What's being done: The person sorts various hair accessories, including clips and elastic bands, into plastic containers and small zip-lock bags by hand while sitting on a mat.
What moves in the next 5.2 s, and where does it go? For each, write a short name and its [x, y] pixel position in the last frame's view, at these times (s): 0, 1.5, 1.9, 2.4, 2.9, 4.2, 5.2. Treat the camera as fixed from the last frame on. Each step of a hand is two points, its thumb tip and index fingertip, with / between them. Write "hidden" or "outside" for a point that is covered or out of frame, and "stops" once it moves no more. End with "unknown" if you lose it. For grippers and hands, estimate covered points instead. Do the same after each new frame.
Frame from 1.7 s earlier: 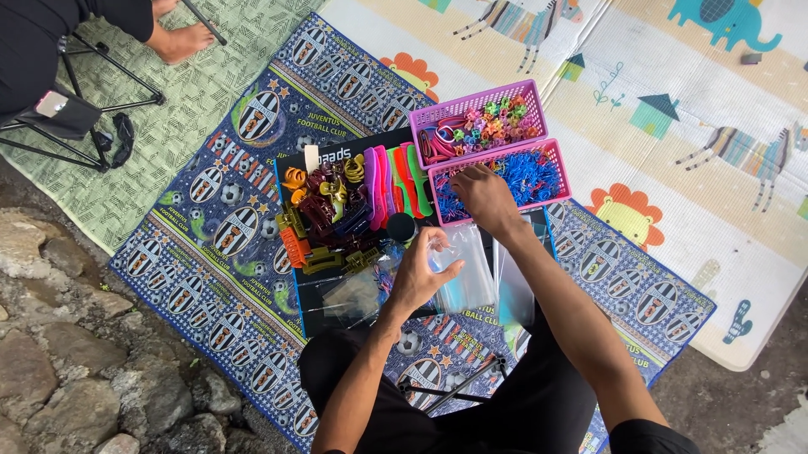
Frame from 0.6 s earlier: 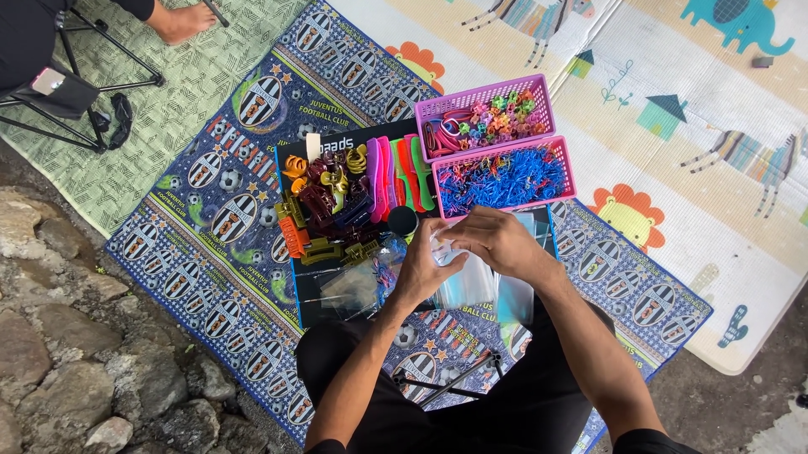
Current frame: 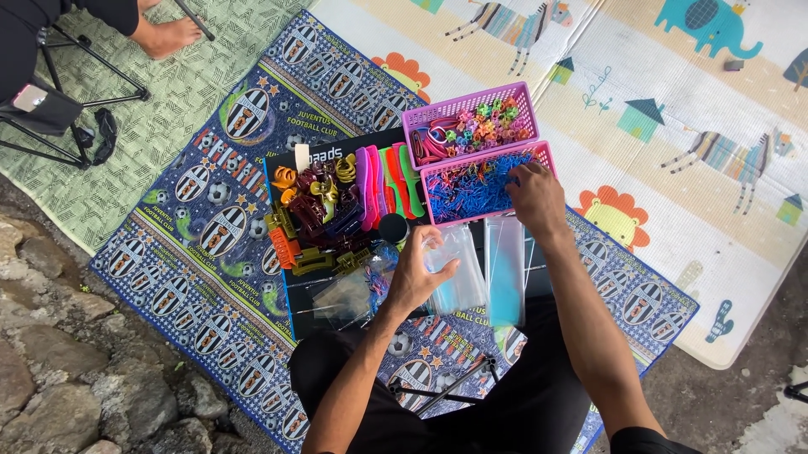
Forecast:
right hand: [508, 181]/[509, 177] [442, 250]/[436, 246] [447, 243]/[440, 240] [450, 223]/[445, 223] [450, 229]/[447, 233] [461, 228]/[456, 228] [474, 230]/[474, 232]

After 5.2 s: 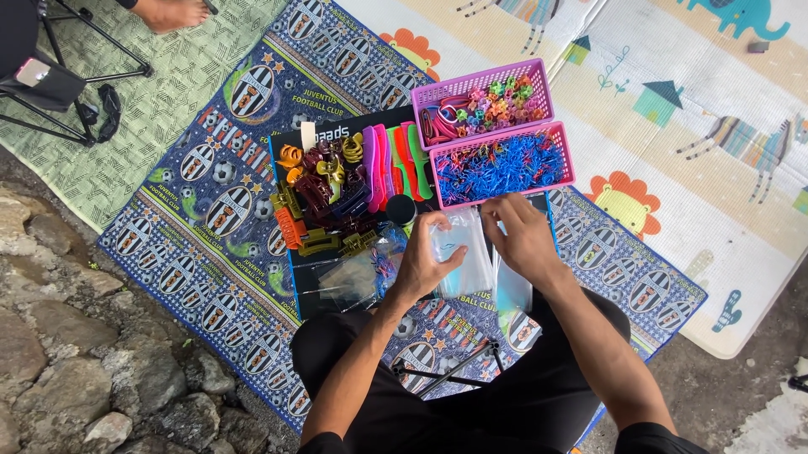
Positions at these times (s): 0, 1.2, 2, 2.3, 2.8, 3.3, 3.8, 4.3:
small bunch of blue and red elastic bands: hidden hidden hidden hidden [441, 238] [444, 245] [448, 253] [442, 256]
left hand: [464, 248]/[446, 222] [464, 247]/[445, 220] [464, 247]/[443, 216] [464, 248]/[444, 218] [465, 249]/[445, 218] [462, 248]/[443, 217] [438, 240]/[441, 216] [439, 225]/[444, 228]
right hand: [483, 216]/[483, 218] [459, 165]/[460, 168] [448, 227]/[441, 226] [448, 227]/[438, 227] [447, 228]/[442, 228] [450, 242]/[444, 230] [466, 222]/[458, 221] [470, 219]/[458, 205]

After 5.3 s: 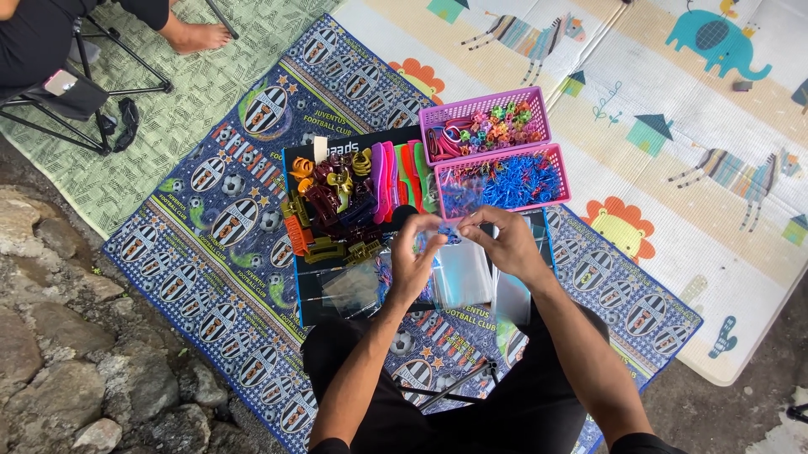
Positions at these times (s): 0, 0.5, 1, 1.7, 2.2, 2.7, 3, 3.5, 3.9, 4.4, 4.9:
small clear zip-lock bag: [458, 208] [453, 211] [437, 206] [453, 207] [445, 227] [457, 208] [453, 213] [450, 204] [449, 207] [443, 201] [441, 198]
right hand: [458, 231]/[458, 227] [450, 228]/[449, 225] [444, 236]/[451, 232] [450, 228]/[457, 228] [444, 231]/[444, 230] [454, 218]/[450, 224] [450, 226]/[452, 220] [446, 233]/[453, 227] [449, 231]/[450, 223] [444, 241]/[445, 235] [448, 240]/[449, 238]

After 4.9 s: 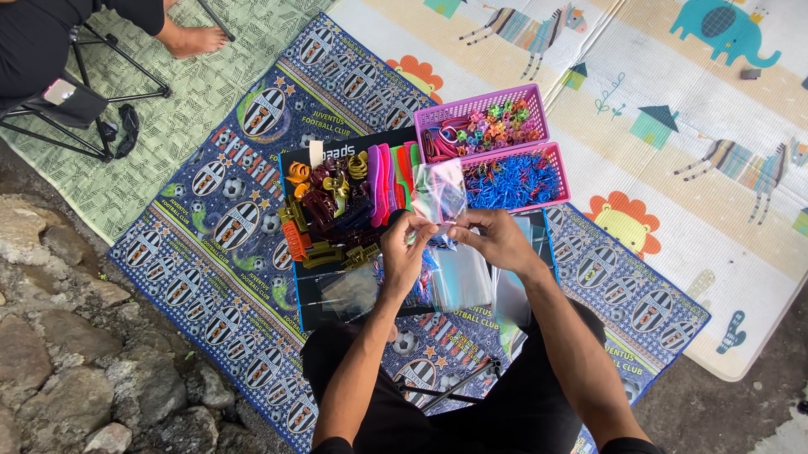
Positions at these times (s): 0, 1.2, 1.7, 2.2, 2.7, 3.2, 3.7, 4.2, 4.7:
small clear zip-lock bag: [439, 194] [459, 200] [452, 203] [457, 203] [448, 195] [448, 188] [433, 201] [425, 228] [428, 230]
small bunch of blue and red elastic bands: hidden hidden hidden hidden [456, 204] [450, 208] [449, 211] [455, 222] [460, 233]
left hand: [437, 224]/[431, 229] [456, 245]/[449, 221] [446, 231]/[440, 229] [440, 227]/[432, 223] [445, 231]/[439, 228] [444, 232]/[440, 227] [442, 231]/[442, 221] [396, 218]/[398, 212] [390, 230]/[384, 228]
right hand: [447, 237]/[448, 234] [456, 217]/[459, 208] [447, 233]/[448, 225] [452, 231]/[450, 222] [453, 227]/[449, 220] [452, 220]/[446, 220] [441, 247]/[438, 242] [450, 241]/[446, 238] [444, 241]/[446, 229]

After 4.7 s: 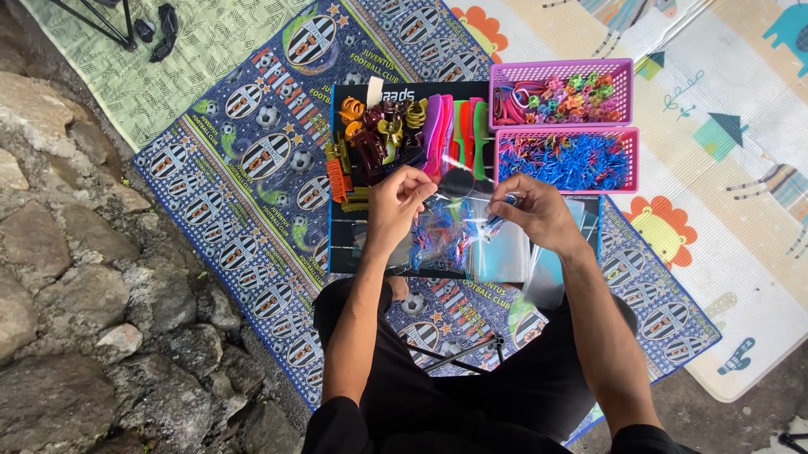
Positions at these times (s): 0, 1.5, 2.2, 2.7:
small clear zip-lock bag: [472, 193] [447, 232] hidden hidden
left hand: [433, 185]/[427, 182] [388, 215]/[375, 219] [497, 240]/[478, 227] [478, 209]/[482, 207]
right hand: [487, 207]/[492, 195] [500, 244]/[524, 233] [520, 239]/[521, 225] [518, 205]/[530, 188]

